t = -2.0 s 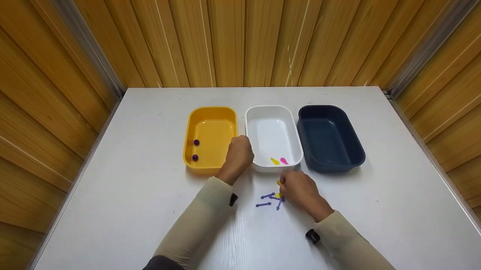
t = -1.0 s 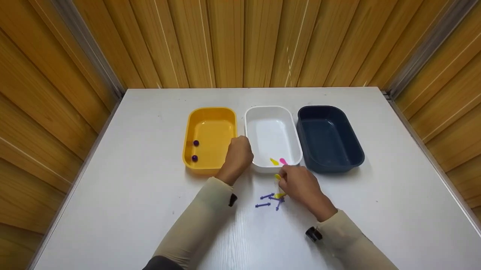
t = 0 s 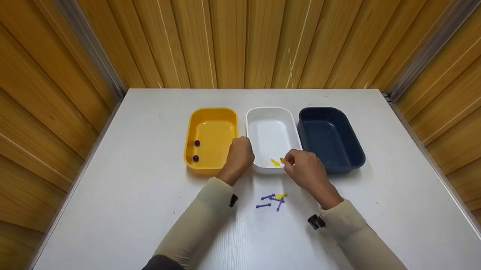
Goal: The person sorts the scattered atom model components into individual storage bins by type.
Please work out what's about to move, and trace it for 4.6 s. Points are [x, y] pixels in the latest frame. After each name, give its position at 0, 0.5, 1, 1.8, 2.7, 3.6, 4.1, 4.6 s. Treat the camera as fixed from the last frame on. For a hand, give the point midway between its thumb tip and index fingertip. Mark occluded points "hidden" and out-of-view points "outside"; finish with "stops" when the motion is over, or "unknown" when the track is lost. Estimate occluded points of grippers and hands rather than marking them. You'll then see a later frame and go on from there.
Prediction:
right hand: [290, 165] [292, 163] [291, 170] [293, 186] [289, 199] [289, 196] stops

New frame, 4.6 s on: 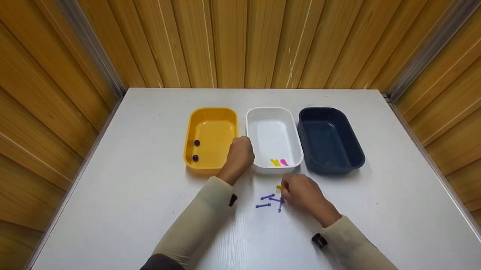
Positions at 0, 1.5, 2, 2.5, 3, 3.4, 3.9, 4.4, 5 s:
yellow teardrop-shaped model piece: [280, 187] [286, 158] [273, 148] stops
left hand: [252, 151] [251, 151] [251, 150] [255, 154] [267, 170] [268, 183] [264, 203] [262, 205] [260, 201]
right hand: [290, 193] [295, 163] [296, 165] [306, 163] [322, 160] [337, 155] [357, 154] [369, 154] [366, 158]

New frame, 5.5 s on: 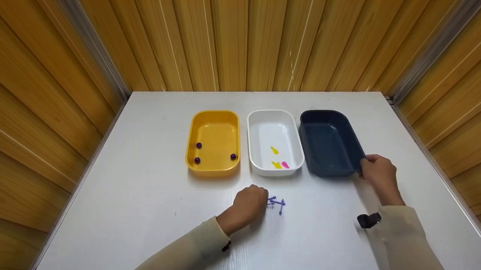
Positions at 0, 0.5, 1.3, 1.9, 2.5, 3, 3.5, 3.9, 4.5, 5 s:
purple bond stick: [270, 203] [273, 198] [294, 180] [312, 168] [318, 162] [327, 152] [335, 141] stops
left hand: [265, 203] [270, 202] [290, 185] [309, 172] [315, 166] [319, 162] [314, 166] [306, 172] [290, 185] [277, 196]

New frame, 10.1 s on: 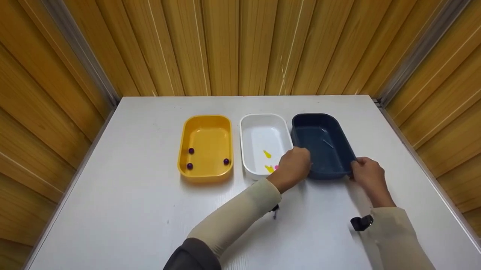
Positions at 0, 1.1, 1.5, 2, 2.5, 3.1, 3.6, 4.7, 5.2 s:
purple bond stick: [275, 214] [275, 214] [275, 214] [275, 214] [277, 211] [279, 207] [279, 206] [288, 183] [301, 172]
left hand: [311, 165] [300, 178] [294, 185] [280, 200] [279, 217] [277, 215] [274, 213] [285, 187] [298, 177]

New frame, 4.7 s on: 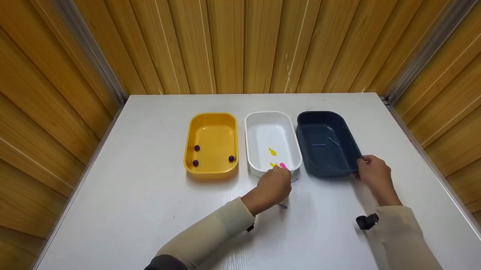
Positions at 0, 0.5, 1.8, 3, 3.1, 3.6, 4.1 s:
purple bond stick: [293, 181] [306, 169] [323, 152] stops
left hand: [290, 185] [303, 174] [313, 166] [292, 189] [292, 191] [285, 199] [281, 203]

